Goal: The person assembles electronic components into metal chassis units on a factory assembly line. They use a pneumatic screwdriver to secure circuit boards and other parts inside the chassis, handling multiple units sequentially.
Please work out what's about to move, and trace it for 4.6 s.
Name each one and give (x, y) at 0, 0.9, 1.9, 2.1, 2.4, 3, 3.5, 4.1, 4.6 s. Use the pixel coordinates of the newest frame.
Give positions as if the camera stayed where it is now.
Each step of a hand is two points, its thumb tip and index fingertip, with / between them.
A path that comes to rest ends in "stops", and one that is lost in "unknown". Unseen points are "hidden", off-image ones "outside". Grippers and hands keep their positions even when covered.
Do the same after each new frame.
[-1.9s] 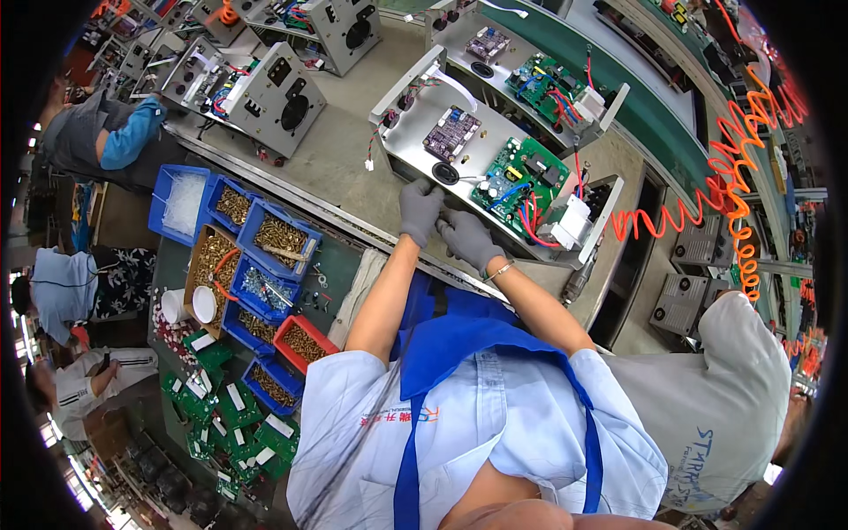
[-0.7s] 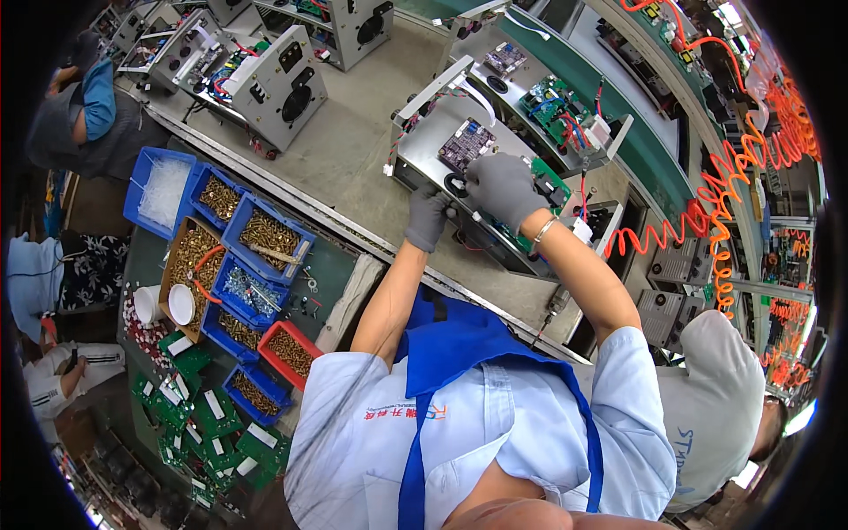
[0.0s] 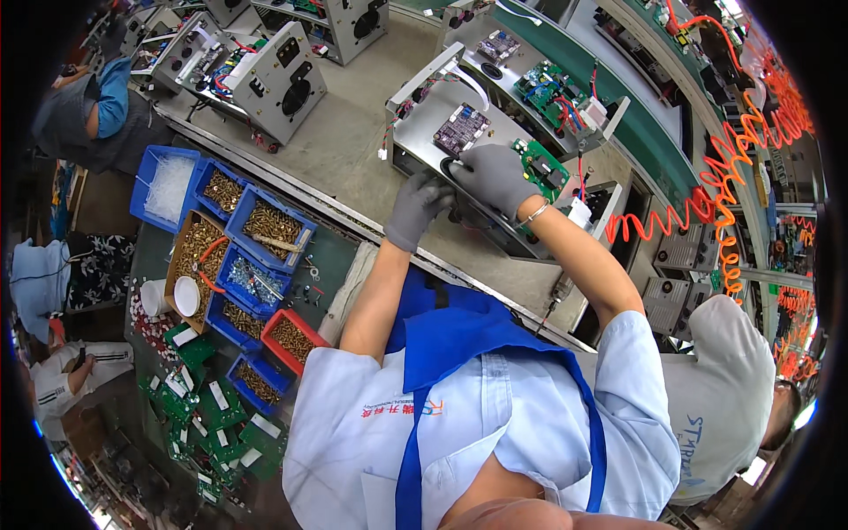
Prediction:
metal chassis with circuit boards: (497, 166) (505, 144) (491, 174) (487, 202) (494, 196) stops
left hand: (435, 186)/(442, 169) (477, 209)/(476, 188) (400, 169)/(394, 157) (378, 223)/(379, 210) (376, 114)/(373, 96) (493, 155)/(492, 162) (500, 64)/(508, 71) (475, 93)/(476, 103) (483, 94)/(484, 97)
right hand: (453, 169)/(470, 172) (459, 148)/(454, 139) (597, 188)/(600, 172) (597, 201)/(596, 192) (606, 164)/(620, 146) (584, 147)/(599, 106) (584, 146)/(599, 105) (587, 148)/(601, 107) (507, 78)/(515, 78)

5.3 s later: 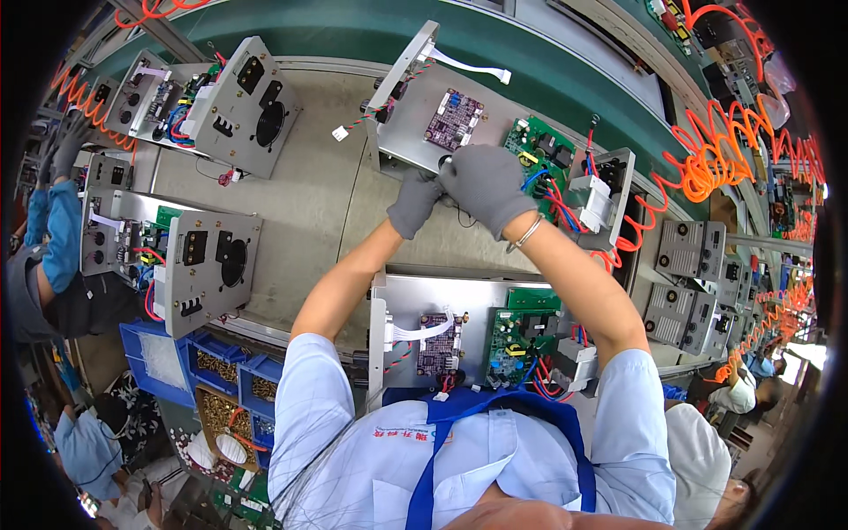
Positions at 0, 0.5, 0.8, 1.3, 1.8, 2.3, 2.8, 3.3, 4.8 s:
left hand: (450, 178)/(454, 178) (463, 218)/(474, 208) (458, 217)/(453, 205) (453, 208)/(444, 201) (447, 254)/(463, 228) (517, 246)/(504, 254) (447, 248)/(448, 249) (402, 179)/(404, 166) (444, 180)/(445, 158)
right hand: (441, 167)/(467, 173) (460, 171)/(469, 166) (479, 180)/(485, 172) (478, 175)/(480, 167) (526, 129)/(534, 108) (580, 190)/(596, 158) (582, 188)/(593, 158) (545, 209)/(548, 177) (462, 179)/(476, 168)

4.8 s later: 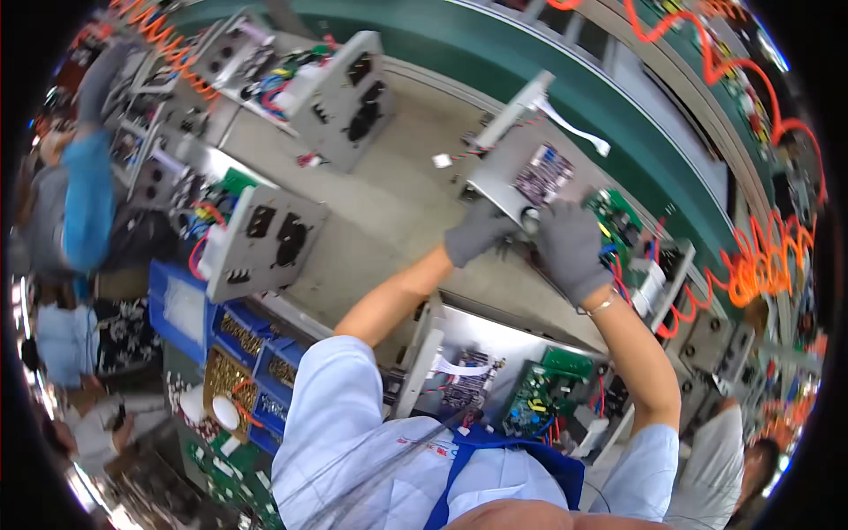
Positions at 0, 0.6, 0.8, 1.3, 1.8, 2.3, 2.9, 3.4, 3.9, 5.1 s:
metal chassis with circuit boards: (510, 384) (510, 384) (510, 384) (510, 384) (510, 384) (510, 384) (502, 375) (517, 371) (497, 415) (502, 368)
metal chassis with circuit boards: (576, 212) (571, 208) (571, 208) (571, 208) (554, 201) (557, 218) stops
left hand: (514, 224)/(519, 203) (528, 253)/(535, 241) (535, 247)/(542, 239) (476, 234)/(467, 230) (452, 198)/(445, 181) (453, 204)/(441, 201) (400, 390)/(404, 371) (395, 380)/(388, 367) (376, 425)/(358, 419) (532, 205)/(534, 205)
right hand: (532, 229)/(548, 222) (566, 190)/(576, 197) (574, 201)/(582, 199) (626, 217)/(630, 203) (595, 317)/(613, 287) (631, 248)/(629, 248) (564, 401)/(546, 393) (578, 405)/(586, 388) (571, 423)/(577, 398) (560, 265)/(559, 258)

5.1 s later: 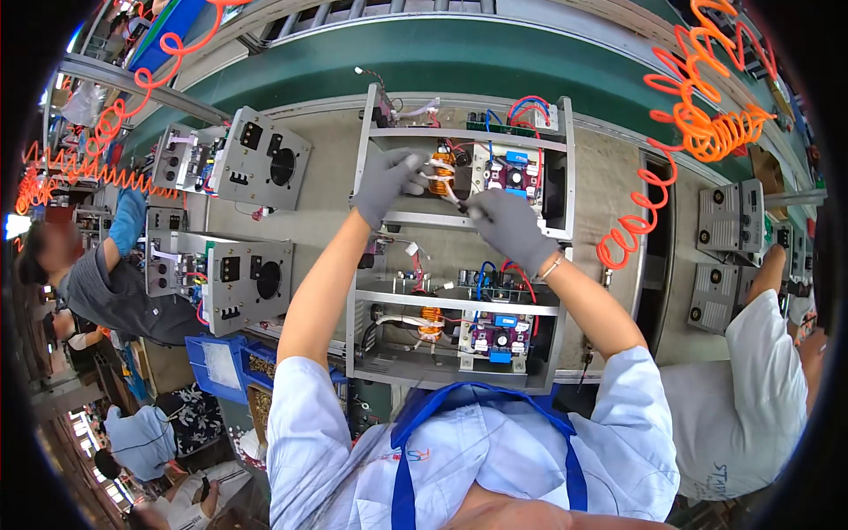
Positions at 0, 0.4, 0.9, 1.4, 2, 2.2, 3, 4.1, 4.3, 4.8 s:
left hand: (425, 163)/(433, 162) (438, 202)/(454, 188) (444, 176)/(449, 159) (437, 161)/(444, 159) (421, 164)/(431, 155) (424, 197)/(435, 185) (455, 191)/(453, 184) (429, 352)/(440, 336) (438, 352)/(446, 339) (426, 351)/(433, 327)
right hand: (474, 203)/(474, 197) (479, 166)/(470, 159) (479, 149)/(481, 161) (472, 174)/(485, 162) (482, 169)/(484, 158) (443, 193)/(456, 195) (475, 191)/(475, 188) (468, 322)/(461, 306) (464, 341)/(466, 324) (460, 365)/(474, 362)

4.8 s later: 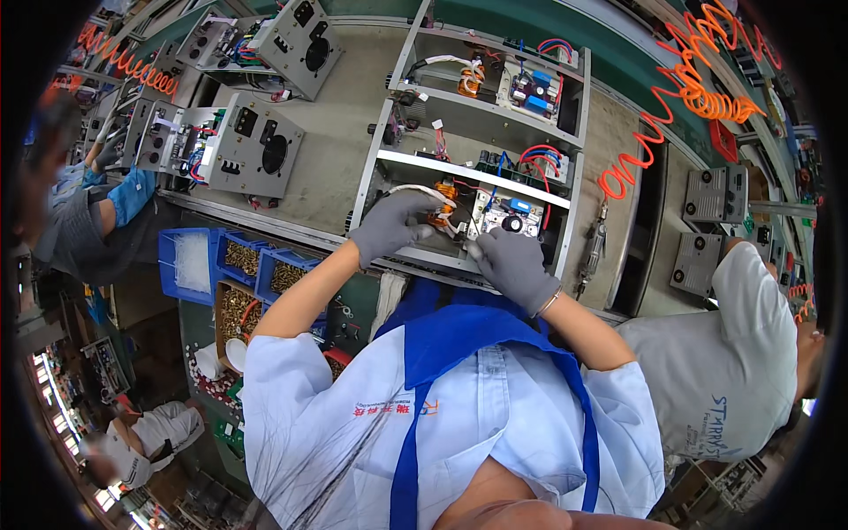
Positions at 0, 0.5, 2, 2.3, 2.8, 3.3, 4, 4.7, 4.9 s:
pneumatic screwdriver: (594, 246) (594, 246) (594, 246) (598, 243) (584, 247) (572, 240) (634, 256) (670, 333) (669, 328)
left hand: (435, 234)/(446, 209) (452, 240)/(453, 234) (448, 238)/(449, 222) (497, 284)/(491, 229) (551, 276)/(564, 240) (539, 276)/(557, 240) (576, 246)/(583, 217) (711, 279)/(719, 264) (695, 260)/(702, 243)
right hand: (472, 247)/(484, 251) (471, 232)/(471, 258) (567, 227)/(560, 224) (589, 236)/(616, 217) (578, 241)/(598, 226) (566, 236)/(585, 217) (630, 253)/(632, 241) (666, 333)/(678, 318) (664, 332)/(676, 314)

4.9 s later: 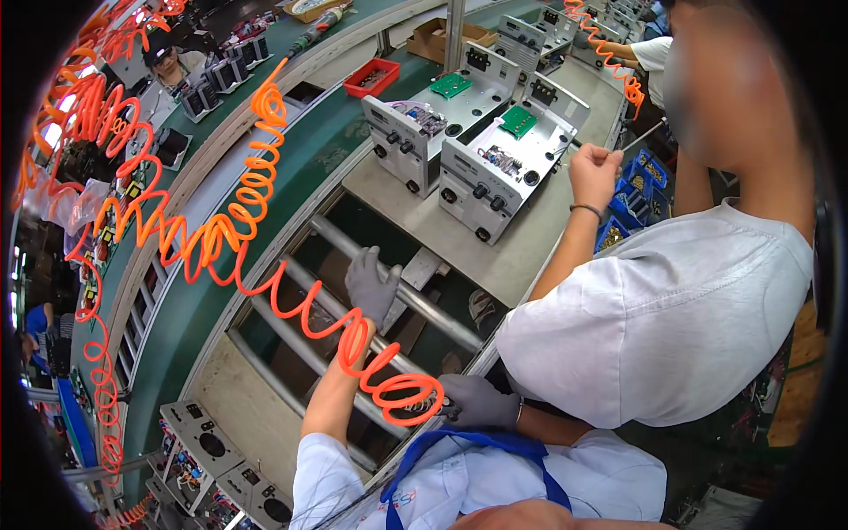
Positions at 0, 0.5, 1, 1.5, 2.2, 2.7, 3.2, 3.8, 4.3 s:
pneumatic screwdriver: (448, 401) (483, 393) (457, 401) (455, 403) (478, 405) (480, 404) (472, 400) (466, 396) (458, 398)
left hand: (401, 267)/(379, 244) (436, 143)/(410, 121) (405, 229)/(378, 208) (459, 283)/(449, 252) (479, 269)/(468, 249) (489, 194)/(474, 176) (430, 194)/(417, 178) (429, 93)/(419, 82) (442, 78)/(434, 69)
right hand: (447, 416)/(429, 389) (465, 403)/(454, 384) (454, 413)/(439, 385) (453, 416)/(442, 387) (470, 414)/(460, 387) (469, 413)/(461, 391) (464, 412)/(459, 381) (462, 411)/(452, 380) (454, 412)/(444, 381)

